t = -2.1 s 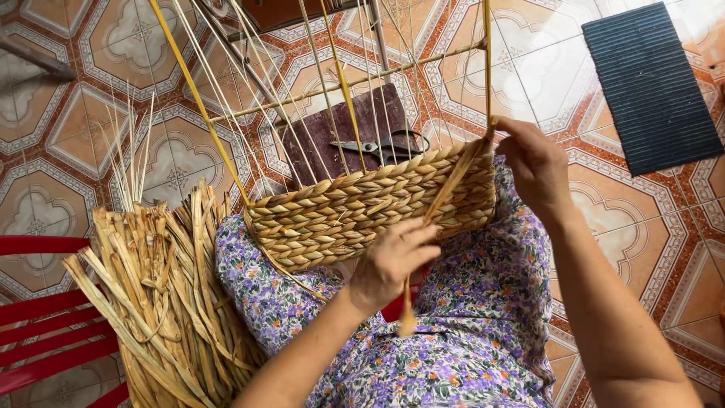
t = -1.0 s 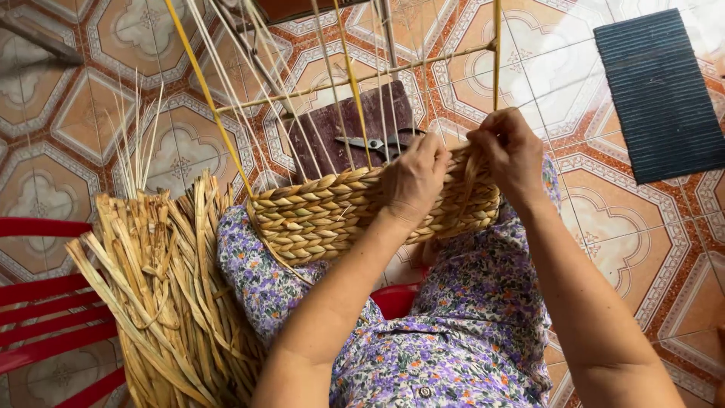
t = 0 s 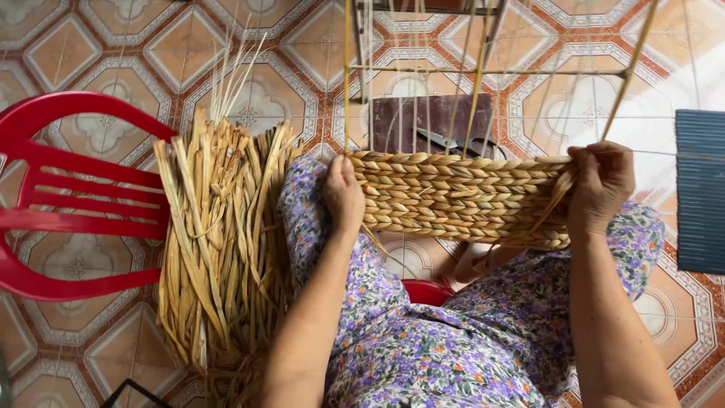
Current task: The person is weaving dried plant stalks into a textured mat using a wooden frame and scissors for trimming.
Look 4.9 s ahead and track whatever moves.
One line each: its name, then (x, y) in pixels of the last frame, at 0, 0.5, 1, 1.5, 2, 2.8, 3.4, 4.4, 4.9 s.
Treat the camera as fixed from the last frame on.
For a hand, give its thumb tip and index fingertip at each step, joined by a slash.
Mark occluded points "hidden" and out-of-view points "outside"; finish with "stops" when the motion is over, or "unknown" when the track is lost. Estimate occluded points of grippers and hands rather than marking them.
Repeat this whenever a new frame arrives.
woven mat on frame: (459, 193) (457, 198) (453, 194) (478, 190) (447, 185) (444, 188) (456, 186) (483, 194) (437, 178)
long dried plant stalk: hidden hidden (269, 140) (388, 161) (394, 175) (391, 184) (448, 169) (505, 179) (525, 170)
left hand: (345, 158)/(344, 155) (315, 162)/(314, 154) (270, 157)/(264, 152) (499, 173)/(506, 158) (566, 157)/(570, 146) (559, 183)/(553, 154) (528, 112)/(517, 117) (534, 106)/(546, 72) (528, 175)/(525, 146)
right hand: (584, 146)/(594, 147) (583, 157)/(591, 156) (598, 167)/(594, 160) (558, 187)/(566, 164) (585, 154)/(589, 141) (571, 146)/(573, 145) (549, 151)/(550, 144) (549, 145)/(544, 146) (558, 141)/(564, 138)

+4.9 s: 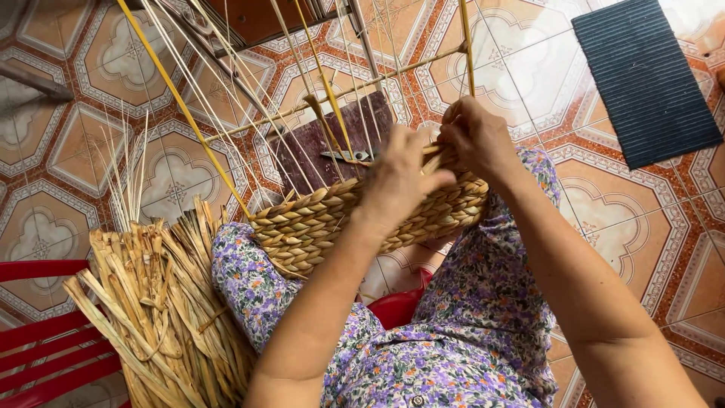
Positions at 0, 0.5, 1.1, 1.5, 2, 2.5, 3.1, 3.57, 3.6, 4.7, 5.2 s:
woven mat on frame: (349, 206) (350, 207) (350, 208) (327, 214) (324, 214) (425, 206) (344, 216) (330, 213) (328, 212) (365, 215) (371, 215)
long dried plant stalk: (428, 164) (305, 166) (312, 84) (305, 265) (412, 176) (283, 258) (310, 281) (272, 313) (274, 311) (360, 248) (363, 245)
long dried plant stalk: hidden hidden hidden hidden hidden hidden hidden hidden hidden (211, 265) outside
left hand: (433, 168)/(419, 141) (430, 147)/(428, 139) (429, 131)/(434, 129) (395, 181)/(381, 174) (404, 189)/(394, 182) (419, 166)/(403, 163) (391, 148)/(412, 138) (375, 130)/(382, 128) (364, 138)/(375, 134) (166, 230)/(170, 225) outside
right hand: (447, 124)/(451, 119) (432, 147)/(434, 137) (438, 134)/(436, 134) (429, 140)/(432, 137) (435, 150)/(423, 132) (418, 146)/(418, 140) (420, 149)/(418, 141) (420, 130)/(425, 122) (422, 130)/(427, 124) (429, 142)/(422, 138) (434, 143)/(425, 134)

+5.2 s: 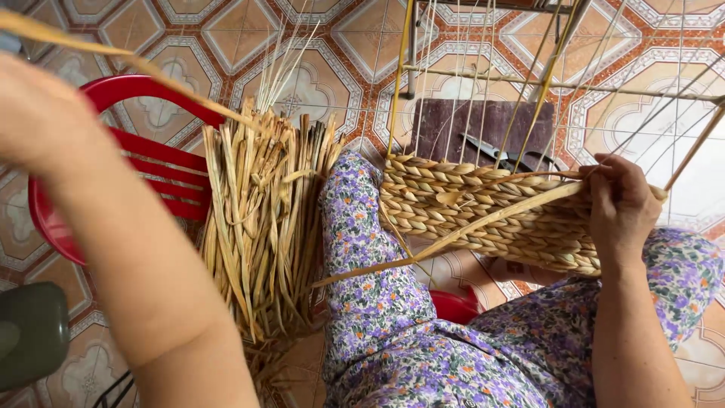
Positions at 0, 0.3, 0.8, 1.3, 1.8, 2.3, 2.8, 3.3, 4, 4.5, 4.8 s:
woven mat on frame: (489, 210) (491, 208) (469, 201) (468, 202) (504, 211) (505, 213) (505, 213) (532, 220) (510, 215) stops
long dried plant stalk: (464, 231) (453, 237) (485, 244) (494, 245) (537, 173) (608, 102) (435, 139) (413, 169) (375, 219) (473, 208) (502, 202)
long dried plant stalk: (147, 70) (251, 111) (393, 177) (402, 169) (367, 164) (397, 175) (388, 206) (400, 181) (452, 85) (449, 56) (404, 91)
left hand: (78, 15)/(95, 8) (428, 119)/(443, 110) (579, 187)/(579, 178) (576, 188)/(574, 181) (519, 187)/(526, 179) (574, 158)/(576, 151) (524, 169)/(523, 161) (538, 174)/(549, 163) (553, 157)/(555, 143) (576, 100)/(588, 60) (505, 187)/(501, 161)
right hand: (602, 175)/(600, 163) (604, 173)/(615, 161) (607, 201)/(614, 199) (598, 186)/(606, 183) (592, 175)/(594, 162) (587, 172)/(592, 165) (570, 172)/(570, 170) (588, 174)/(585, 160) (574, 167)/(581, 157) (553, 163)/(551, 164) (553, 171)/(559, 164)

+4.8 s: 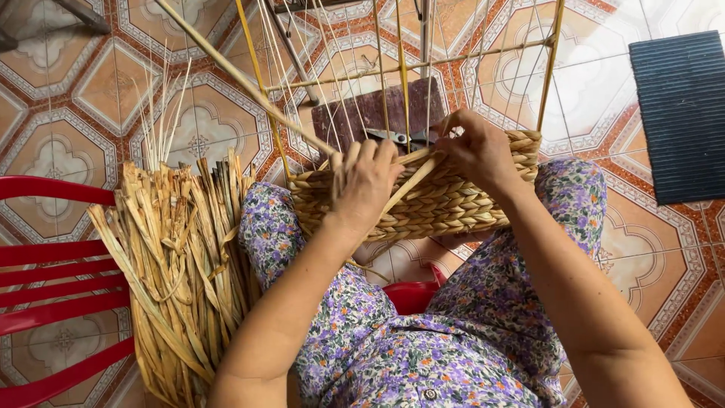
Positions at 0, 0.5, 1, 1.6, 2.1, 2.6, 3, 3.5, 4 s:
long dried plant stalk: (406, 187) (402, 164) (423, 76) (388, 172) (238, 177) hidden hidden hidden hidden
long dried plant stalk: (278, 113) (278, 183) (293, 170) (388, 199) (261, 166) (396, 55) (417, 72) (403, 93) (373, 161)
left hand: (403, 173)/(390, 150) (393, 176)/(401, 167) (421, 134)/(435, 134) (380, 175)/(370, 170) (381, 170)/(377, 163) (399, 121)/(389, 87) (411, 119)/(393, 103) (365, 145)/(374, 137) (360, 169)/(363, 167)
right hand: (437, 144)/(441, 136) (441, 142)/(439, 132) (440, 140)/(443, 132) (430, 142)/(429, 141) (412, 163)/(411, 146) (415, 132)/(421, 126) (414, 139)/(419, 136) (408, 149)/(411, 119) (412, 144)/(407, 136)

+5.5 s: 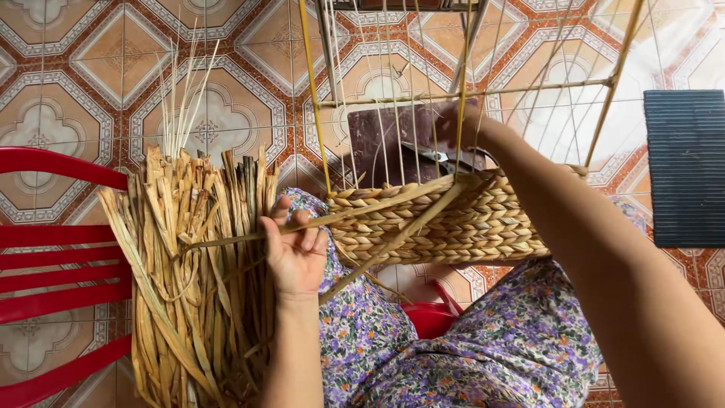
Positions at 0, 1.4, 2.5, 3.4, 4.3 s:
black-handled scissors: (439, 156) (467, 102) outside (543, 202) (532, 223)
long dried plant stalk: (323, 220) (315, 221) (332, 203) stops
left hand: (261, 219)/(284, 201) (262, 217)/(287, 198) (429, 244)/(428, 234) (454, 140)/(453, 148) (448, 166)/(442, 165)
right hand: (440, 126)/(437, 133) (466, 97)/(458, 102) outside (548, 232)/(555, 192) (547, 247)/(544, 210)

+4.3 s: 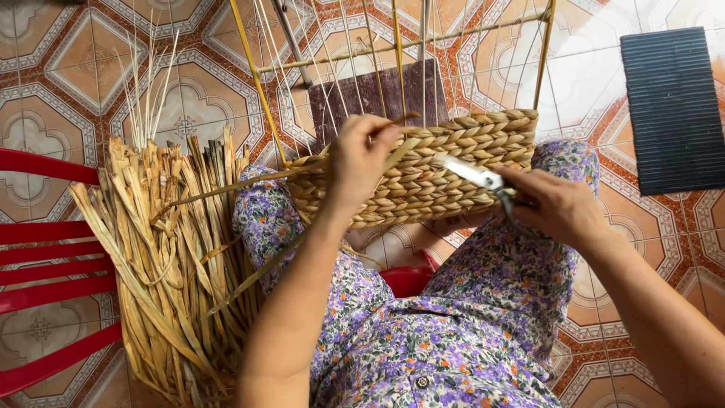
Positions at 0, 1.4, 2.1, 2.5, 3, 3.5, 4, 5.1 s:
black-handled scissors: (489, 180) (421, 122) (445, 103) stops
long dried plant stalk: (278, 175) (285, 163) (252, 177) (256, 186) (256, 163) (366, 44) (248, 234) (246, 257)
left hand: (395, 129)/(390, 129) (416, 178)/(405, 129) (387, 131)/(377, 115) (398, 109)/(399, 108) (362, 157)/(367, 140) (378, 101)/(381, 107) (359, 168)/(363, 135) (366, 131)/(363, 107)
right hand: (510, 204)/(501, 166) (462, 129)/(443, 109) (401, 141)/(397, 124) (413, 122)/(412, 117) (412, 108)/(408, 106) (390, 123)/(394, 118) (387, 132)/(388, 137) (379, 131)/(375, 124)

